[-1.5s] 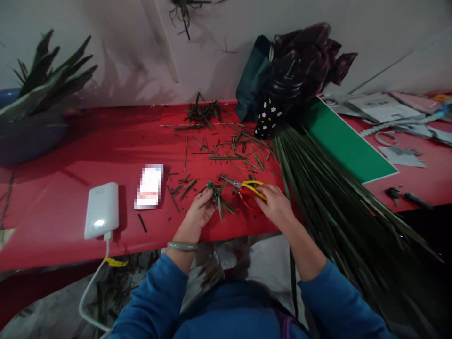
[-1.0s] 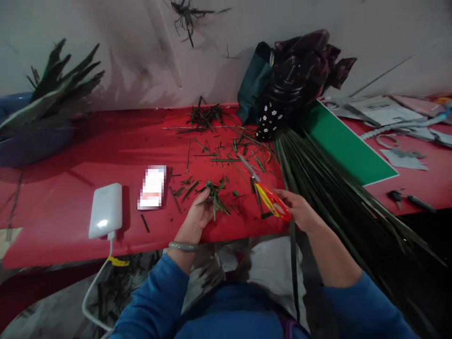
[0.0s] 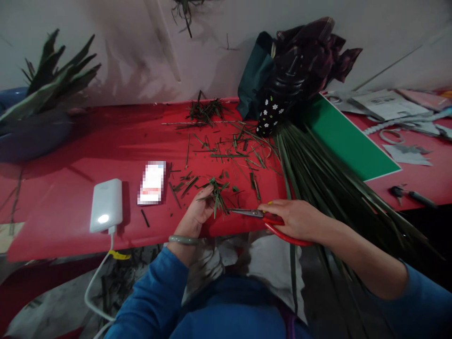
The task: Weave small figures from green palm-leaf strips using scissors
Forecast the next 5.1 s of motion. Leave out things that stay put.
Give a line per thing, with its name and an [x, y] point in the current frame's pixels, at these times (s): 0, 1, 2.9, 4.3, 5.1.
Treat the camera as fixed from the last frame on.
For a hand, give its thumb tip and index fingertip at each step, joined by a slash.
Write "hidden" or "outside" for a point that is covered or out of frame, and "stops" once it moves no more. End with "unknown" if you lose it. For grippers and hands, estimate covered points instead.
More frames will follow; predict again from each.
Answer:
scissors with red and yellow handles: [270, 219] [270, 220] hidden [243, 193] [240, 194]
left hand: [213, 188]/[214, 188] [214, 189]/[214, 189] [214, 189]/[214, 190] [207, 187]/[208, 188] [221, 196]/[222, 191]

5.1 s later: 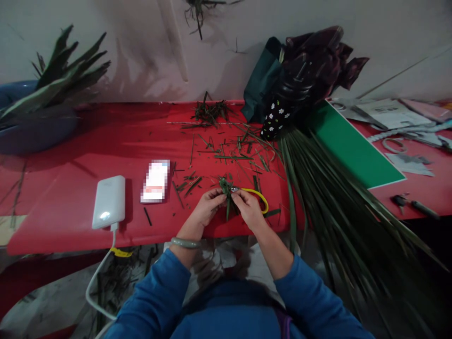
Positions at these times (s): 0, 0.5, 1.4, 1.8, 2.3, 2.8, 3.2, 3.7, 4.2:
bunch of long green palm leaves: [335, 202] [335, 202] [335, 202] [335, 202] [333, 183] [328, 177] [329, 183] [331, 186] [327, 180]
right hand: [233, 195]/[231, 199] [288, 206]/[285, 196] [260, 189]/[260, 183] [245, 196]/[241, 188] [317, 191]/[321, 176] [307, 175]/[309, 160] [293, 203]/[290, 189] [303, 202]/[302, 203] [236, 167]/[234, 166]

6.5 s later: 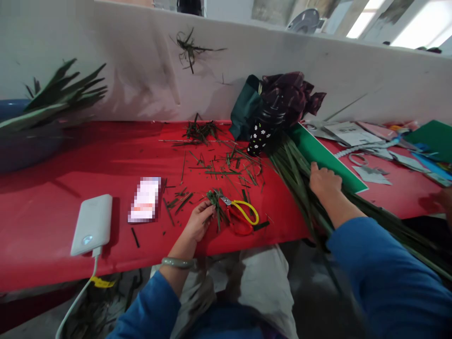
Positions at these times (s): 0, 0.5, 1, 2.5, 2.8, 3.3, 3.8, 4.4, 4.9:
small woven palm-leaf figure: [215, 201] [217, 200] [215, 201] [205, 205] [207, 204] [213, 202] [209, 203] stops
bunch of long green palm leaves: [309, 192] [299, 197] hidden [308, 200] stops
left hand: [215, 207]/[214, 204] [215, 207]/[214, 204] [215, 207]/[214, 203] [204, 207]/[204, 203] [206, 208]/[206, 204] [214, 211]/[215, 208] [212, 209]/[212, 208] stops
right hand: [311, 176]/[311, 165] [300, 178]/[299, 167] unknown

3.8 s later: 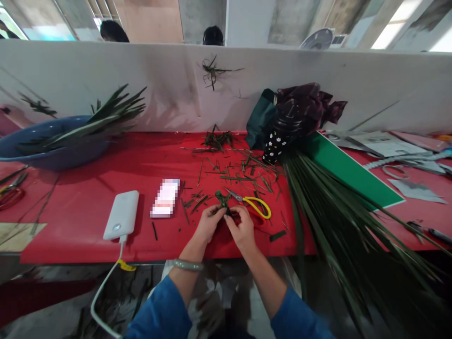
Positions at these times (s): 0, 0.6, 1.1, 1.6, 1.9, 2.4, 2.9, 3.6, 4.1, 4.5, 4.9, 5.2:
right hand: [228, 215]/[230, 211] [229, 216]/[228, 217] [228, 217]/[227, 220] [234, 213]/[233, 216] [231, 216]/[230, 219] [229, 217]/[227, 218] [229, 217]/[226, 218] [228, 217]/[225, 219] [226, 219]/[223, 220] [232, 213]/[230, 213] [230, 213]/[231, 218] [231, 213]/[231, 218]

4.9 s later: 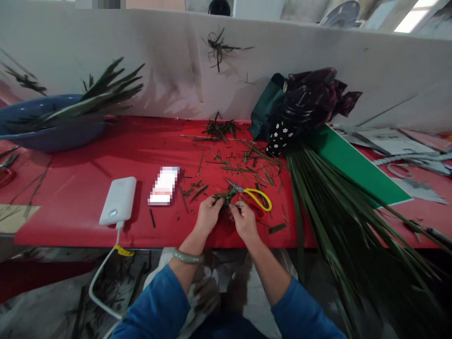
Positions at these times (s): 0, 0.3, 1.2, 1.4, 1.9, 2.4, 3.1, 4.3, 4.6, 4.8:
left hand: [224, 200]/[226, 199] [223, 198]/[225, 198] [230, 205]/[231, 204] [230, 205]/[231, 204] [229, 206]/[228, 204] [231, 208]/[233, 216] [227, 202]/[227, 208] [231, 206]/[234, 208] [231, 205]/[232, 211] [228, 203]/[229, 208]

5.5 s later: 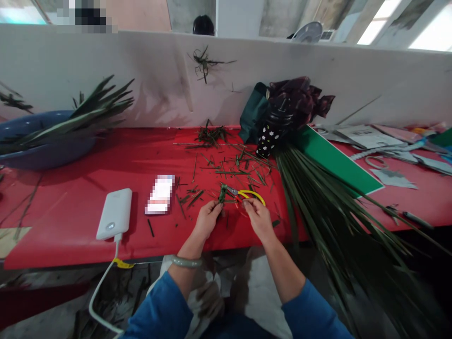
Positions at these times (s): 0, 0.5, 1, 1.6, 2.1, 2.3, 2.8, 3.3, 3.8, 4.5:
small woven palm-leaf figure: [222, 197] [222, 196] [222, 197] [223, 198] [228, 201] [224, 199] [230, 203] [230, 205] [222, 196] [220, 210]
scissors with red and yellow handles: [246, 199] [243, 198] [246, 199] [246, 199] [246, 199] [246, 199] [246, 199] [246, 199] [243, 200] [246, 229]
left hand: [223, 204]/[223, 211] [222, 205]/[223, 212] [221, 206]/[222, 211] [222, 207]/[223, 213] [227, 211]/[228, 214] [224, 208]/[226, 212] [227, 213]/[229, 212] [228, 214]/[231, 213] [222, 206]/[224, 210] [229, 222]/[230, 222]
right hand: [246, 203]/[243, 201] [249, 207]/[246, 202] [235, 207]/[233, 210] [233, 207]/[233, 209] [244, 204]/[241, 196] [243, 207]/[240, 202] [245, 203]/[243, 193] [238, 198]/[236, 195] [251, 212]/[246, 200] [238, 239]/[243, 217]

